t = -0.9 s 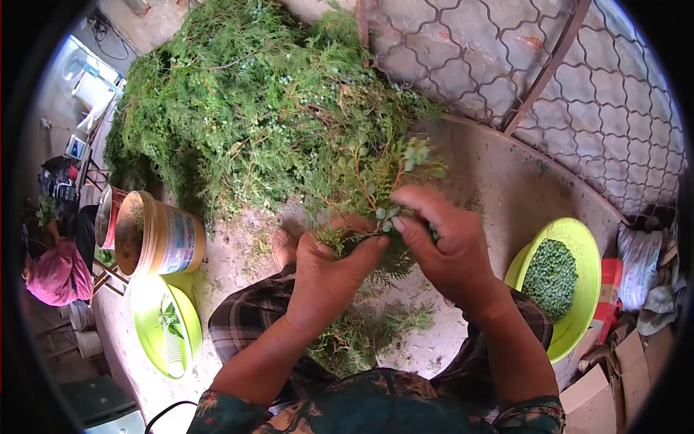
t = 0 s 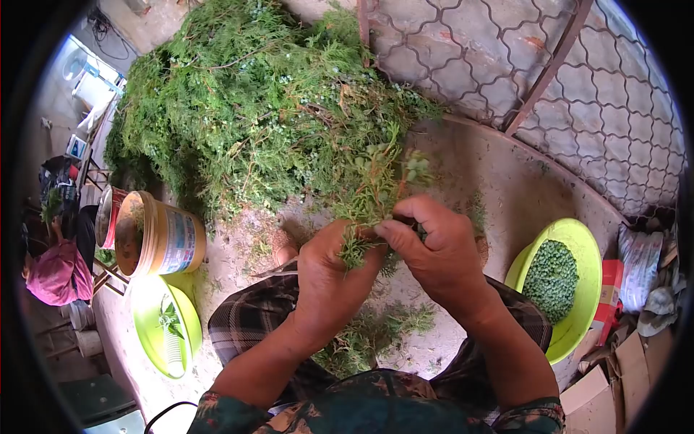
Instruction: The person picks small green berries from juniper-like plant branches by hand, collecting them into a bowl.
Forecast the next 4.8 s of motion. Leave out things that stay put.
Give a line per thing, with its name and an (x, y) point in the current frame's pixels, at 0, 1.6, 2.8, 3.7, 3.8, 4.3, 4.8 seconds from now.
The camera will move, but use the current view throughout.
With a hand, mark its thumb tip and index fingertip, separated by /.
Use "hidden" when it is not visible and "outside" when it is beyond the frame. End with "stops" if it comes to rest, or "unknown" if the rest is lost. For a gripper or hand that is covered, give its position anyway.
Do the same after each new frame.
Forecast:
juniper branch with green berries: (374, 201) (387, 210) (388, 207) (382, 201) (384, 195) (394, 199) (389, 204)
left hand: (381, 243)/(378, 236) (371, 228)/(366, 220) (384, 234)/(376, 224) (372, 222)/(372, 209) (373, 221)/(374, 210) (357, 229)/(374, 217) (384, 236)/(375, 211)
right hand: (388, 222)/(400, 222) (620, 232)/(627, 224) (428, 239)/(432, 214) (406, 245)/(391, 237) (400, 247)/(387, 240) (439, 231)/(420, 240) (425, 232)/(415, 217)

